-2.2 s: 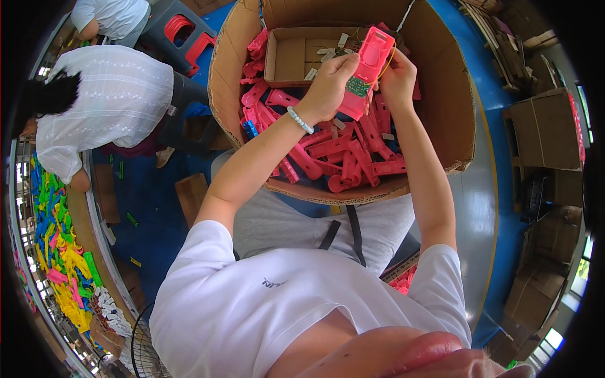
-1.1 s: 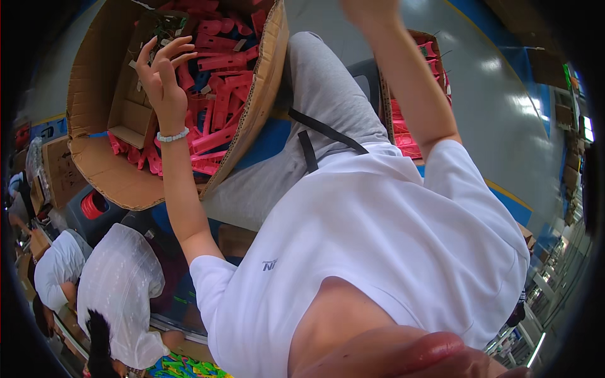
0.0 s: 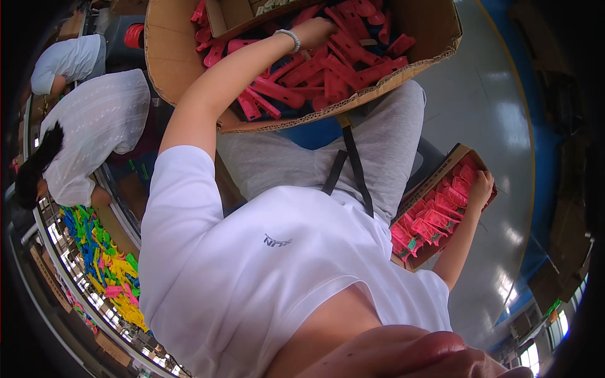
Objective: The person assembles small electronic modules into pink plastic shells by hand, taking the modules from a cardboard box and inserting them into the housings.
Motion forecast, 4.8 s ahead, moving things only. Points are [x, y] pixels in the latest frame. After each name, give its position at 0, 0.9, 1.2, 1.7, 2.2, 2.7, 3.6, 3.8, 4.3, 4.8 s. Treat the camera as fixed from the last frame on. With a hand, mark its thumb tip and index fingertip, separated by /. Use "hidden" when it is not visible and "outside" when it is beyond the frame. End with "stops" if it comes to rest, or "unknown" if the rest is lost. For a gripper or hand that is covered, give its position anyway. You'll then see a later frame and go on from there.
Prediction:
green circuit board with wired white piece: hidden hidden [366, 12] [319, 23] outside outside outside outside outside outside
left hand: [330, 40]/[336, 34] [367, 39]/[368, 35] [363, 18]/[360, 13] outside [211, 26]/[216, 16] [265, 45]/[273, 37] outside outside outside outside
right hand: [478, 176]/[478, 170] [472, 141]/[474, 138] [470, 126]/[472, 119] outside/[332, 0] outside outside outside outside outside outside

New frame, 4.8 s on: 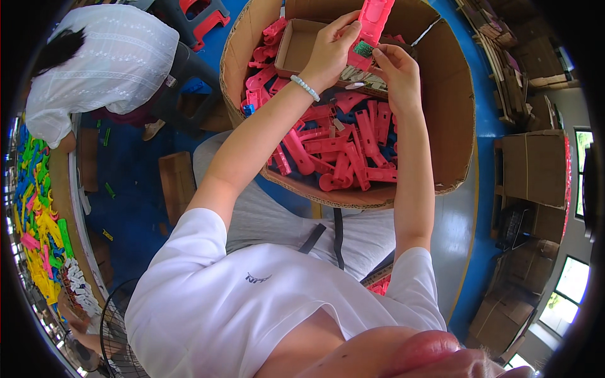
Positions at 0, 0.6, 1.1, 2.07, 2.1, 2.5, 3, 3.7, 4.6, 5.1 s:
green circuit board with wired white piece: [363, 49] [373, 52] [372, 52] [369, 54] [369, 55] [371, 53] [374, 62] [364, 45] [363, 74] [367, 87]
pink plastic shell: [369, 33] [381, 38] [380, 39] [377, 43] [377, 43] [378, 41] [384, 46] [364, 38] [367, 60] [374, 76]
left hand: [361, 24]/[367, 15] [371, 44]/[374, 27] [367, 44]/[371, 30] [361, 42]/[371, 33] [362, 42]/[371, 33] [364, 42]/[370, 32] [370, 49]/[371, 35] [361, 28]/[368, 15] [370, 53]/[374, 47] [378, 61]/[386, 64]
right hand: [376, 49]/[373, 46] [383, 51]/[381, 51] [382, 50]/[383, 48] [378, 53]/[381, 47] [378, 53]/[381, 47] [380, 52]/[382, 44] [379, 55]/[382, 47] [391, 53]/[380, 56] [412, 53]/[415, 49] [403, 54]/[402, 44]

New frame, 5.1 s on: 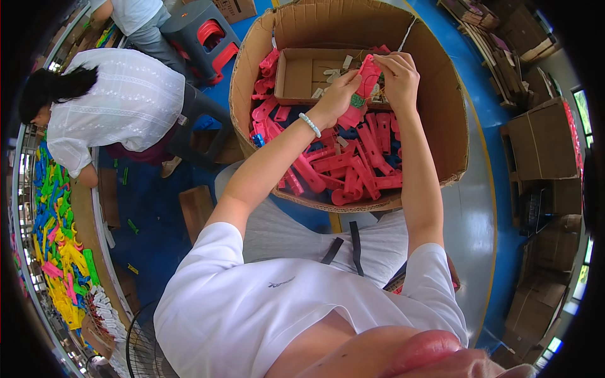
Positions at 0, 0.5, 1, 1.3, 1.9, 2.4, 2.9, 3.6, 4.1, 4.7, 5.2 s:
green circuit board with wired white piece: [357, 100] [361, 97] [354, 93] [355, 95] [346, 83] [341, 77] [376, 91] [450, 316] [382, 330] [390, 327] hidden
pink plastic shell: [362, 89] [367, 84] [360, 75] [364, 77] [346, 70] [340, 67] [375, 83] [457, 316] [376, 319] stops
left hand: [362, 74]/[370, 75] [362, 71]/[375, 80] [356, 67]/[353, 68] [359, 76]/[354, 71] [336, 59]/[352, 57] [327, 55]/[342, 54] [365, 64]/[376, 60] [390, 131]/[400, 120] [377, 157]/[389, 147] [362, 134]/[369, 126] [335, 145]/[343, 143]
right hand: [383, 62]/[380, 53] [380, 66]/[377, 58] [377, 71]/[366, 62] [368, 72]/[366, 61] [363, 71]/[360, 63] [351, 78]/[348, 72] [378, 96]/[390, 85] [452, 317]/[460, 313] [381, 332]/[390, 325] [401, 320]/[411, 313] [393, 293]/[396, 290]

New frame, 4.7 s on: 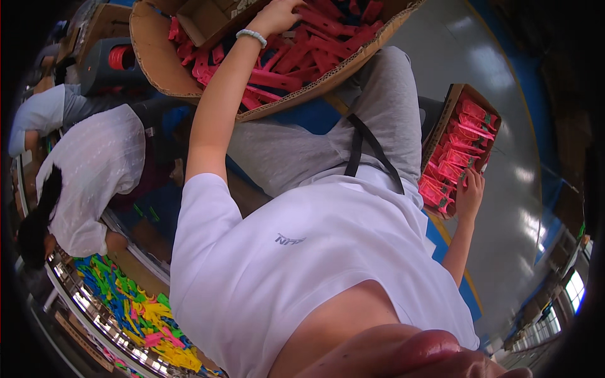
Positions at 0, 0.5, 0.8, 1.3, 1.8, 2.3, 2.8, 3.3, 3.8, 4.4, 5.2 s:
green circuit board with wired white piece: hidden hidden [298, 24] outside outside outside outside outside outside outside outside
left hand: [301, 16]/[303, 6] [292, 45]/[298, 39] [288, 26]/[288, 24] outside [226, 27]/[225, 12] outside outside outside outside [299, 16]/[278, 10] [291, 20]/[289, 1]
right hand: [460, 180]/[466, 168] [437, 153]/[438, 148] [444, 127]/[444, 122] outside outside outside outside outside outside unknown

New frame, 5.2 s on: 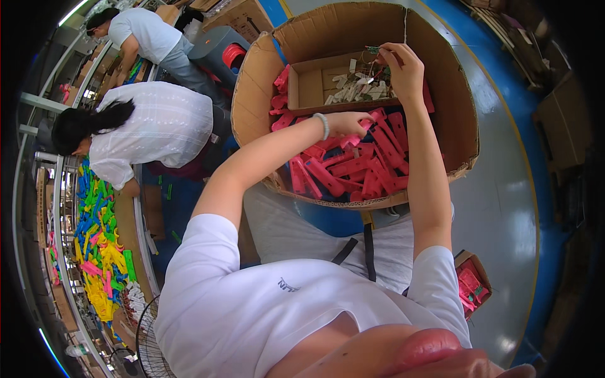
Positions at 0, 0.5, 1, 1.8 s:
green circuit board with wired white piece: [373, 51] [342, 77] stops
pink plastic shell: [355, 134] [319, 61] [336, 60] [337, 63]
left hand: [363, 135]/[371, 116] [319, 71]/[326, 53] [331, 72]/[325, 53] [329, 72]/[330, 61]
right hand: [383, 51]/[382, 46] [354, 71]/[350, 69] stops

